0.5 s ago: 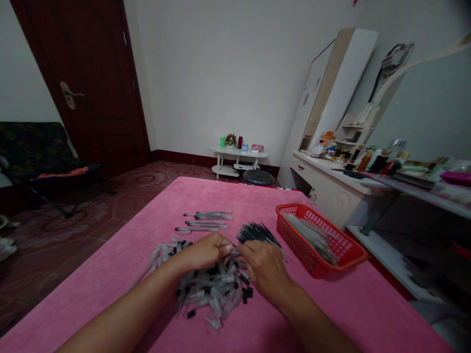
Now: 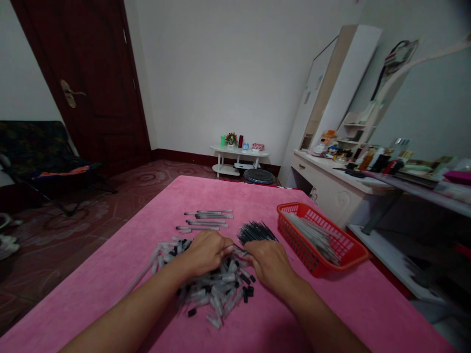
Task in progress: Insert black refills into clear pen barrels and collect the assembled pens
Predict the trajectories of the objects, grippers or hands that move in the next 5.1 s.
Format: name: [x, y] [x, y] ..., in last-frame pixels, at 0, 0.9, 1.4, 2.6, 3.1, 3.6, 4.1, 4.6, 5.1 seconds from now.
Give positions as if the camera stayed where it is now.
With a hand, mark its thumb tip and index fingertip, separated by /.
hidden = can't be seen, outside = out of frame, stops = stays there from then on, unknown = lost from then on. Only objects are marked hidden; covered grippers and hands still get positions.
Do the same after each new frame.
clear pen barrel: [237, 249] [228, 233] [228, 233] [227, 232] [227, 233] [216, 227] [211, 223] [215, 226] [213, 220]
black pen refill: hidden hidden hidden hidden hidden [234, 245] [228, 239] [236, 247] [242, 251]
left hand: [229, 247]/[223, 255] [224, 224]/[221, 222] [225, 224]/[221, 222] [224, 224]/[220, 222] [224, 224]/[220, 223] [212, 219]/[211, 218] [203, 213]/[203, 213] [214, 216]/[213, 217] [211, 214]/[210, 214]
right hand: [248, 255]/[250, 261] [243, 245]/[243, 256] [243, 249]/[243, 251] [242, 249]/[242, 251] [244, 251]/[241, 253] [240, 256]/[242, 259] [233, 263]/[234, 270] [241, 258]/[242, 265] [258, 247]/[261, 245]

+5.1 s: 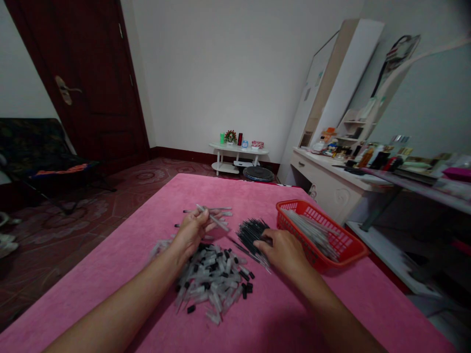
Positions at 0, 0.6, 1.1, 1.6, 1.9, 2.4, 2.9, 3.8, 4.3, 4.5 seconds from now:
clear pen barrel: [212, 218] [293, 208] hidden hidden hidden hidden hidden hidden hidden hidden
clear pen barrel: hidden hidden hidden hidden hidden hidden hidden [238, 246] [237, 245] [216, 215]
left hand: [210, 211]/[209, 212] [213, 220]/[215, 217] [202, 228]/[206, 227] [202, 231]/[206, 229] [201, 230]/[205, 229] [202, 231]/[207, 229] [201, 231]/[206, 229] [231, 245]/[242, 243] [219, 243]/[225, 246] [212, 217]/[214, 223]
right hand: [257, 244]/[260, 242] [302, 220]/[303, 220] [322, 220]/[325, 221] unknown

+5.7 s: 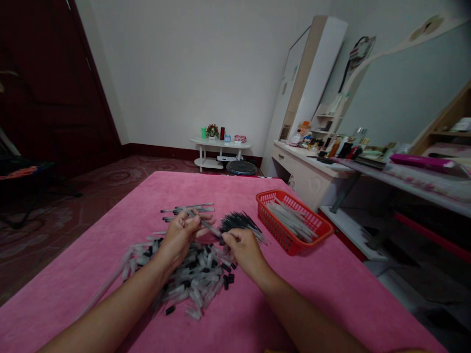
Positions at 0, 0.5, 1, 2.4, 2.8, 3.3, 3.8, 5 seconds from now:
clear pen barrel: [209, 227] [208, 226] [208, 226] [197, 221] [200, 222] [211, 227] [279, 203] hidden
black pen refill: hidden hidden hidden [218, 238] [224, 243] [227, 244] [227, 244] hidden
left hand: [204, 217]/[197, 214] [203, 217]/[198, 214] [203, 218]/[197, 215] [197, 214]/[192, 215] [201, 214]/[198, 214] [205, 218]/[202, 217] [197, 221]/[197, 212] [210, 237]/[219, 234]
right hand: [223, 235]/[221, 246] [221, 238]/[222, 240] [223, 237]/[222, 244] [220, 259]/[224, 258] [231, 249]/[232, 254] [230, 234]/[230, 229] [280, 208]/[281, 207] [229, 235]/[229, 245]

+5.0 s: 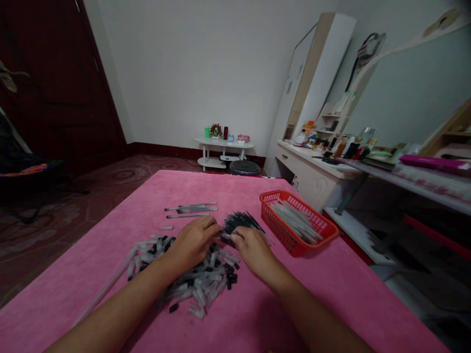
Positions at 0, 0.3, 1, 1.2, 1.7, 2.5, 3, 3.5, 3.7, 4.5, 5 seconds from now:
clear pen barrel: [224, 235] [223, 239] [208, 223] [214, 227] [215, 227] [213, 226] [213, 226] [213, 226] [213, 227] [209, 225] [210, 222]
left hand: [214, 236]/[223, 234] [211, 241]/[218, 240] [205, 217]/[202, 213] [211, 221]/[209, 217] [212, 222]/[209, 218] [212, 222]/[208, 219] [211, 222]/[208, 219] [211, 222]/[207, 219] [212, 222]/[208, 220] [211, 220]/[208, 220] [210, 219]/[208, 218]
right hand: [232, 235]/[233, 245] [228, 244]/[232, 254] [227, 251]/[228, 257] [228, 233]/[227, 249] [227, 236]/[226, 247] [225, 241]/[226, 241] [227, 238]/[226, 244] [226, 241]/[225, 242] [226, 241]/[225, 244] [228, 250]/[229, 252] [239, 235]/[242, 230]

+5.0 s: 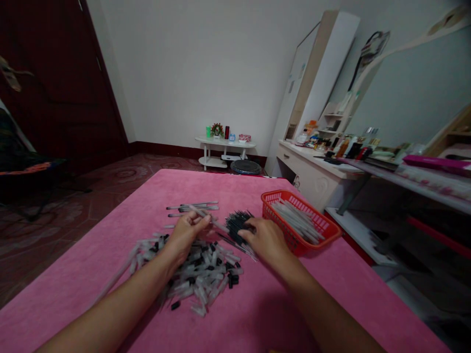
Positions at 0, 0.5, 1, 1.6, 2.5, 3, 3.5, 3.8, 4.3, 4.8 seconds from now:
clear pen barrel: hidden hidden [197, 224] [228, 237] [204, 218] [215, 226] stops
left hand: [212, 218]/[210, 217] [200, 217]/[204, 210] [190, 226]/[197, 224] [218, 238]/[225, 235] [203, 214]/[199, 210] [212, 221]/[207, 216] stops

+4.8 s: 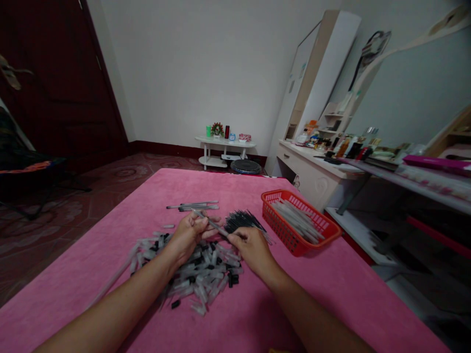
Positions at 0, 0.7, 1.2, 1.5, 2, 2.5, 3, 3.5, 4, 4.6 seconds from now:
clear pen barrel: [215, 225] [215, 226] [215, 224] [210, 222] [204, 218] [202, 215] [186, 205] [216, 223] hidden hidden
left hand: [212, 220]/[208, 216] [212, 220]/[208, 216] [213, 219]/[207, 216] [209, 217]/[204, 215] [204, 214]/[200, 213] [202, 209]/[198, 209] [184, 201]/[181, 201] [215, 218]/[213, 216] [200, 221]/[203, 211] [193, 222]/[201, 214]
right hand: [229, 237]/[229, 241] [230, 237]/[229, 241] [227, 243]/[230, 240] [230, 240]/[231, 245] [245, 231]/[247, 227] [236, 245]/[233, 244] [246, 244]/[242, 242] [228, 239]/[225, 233] unknown

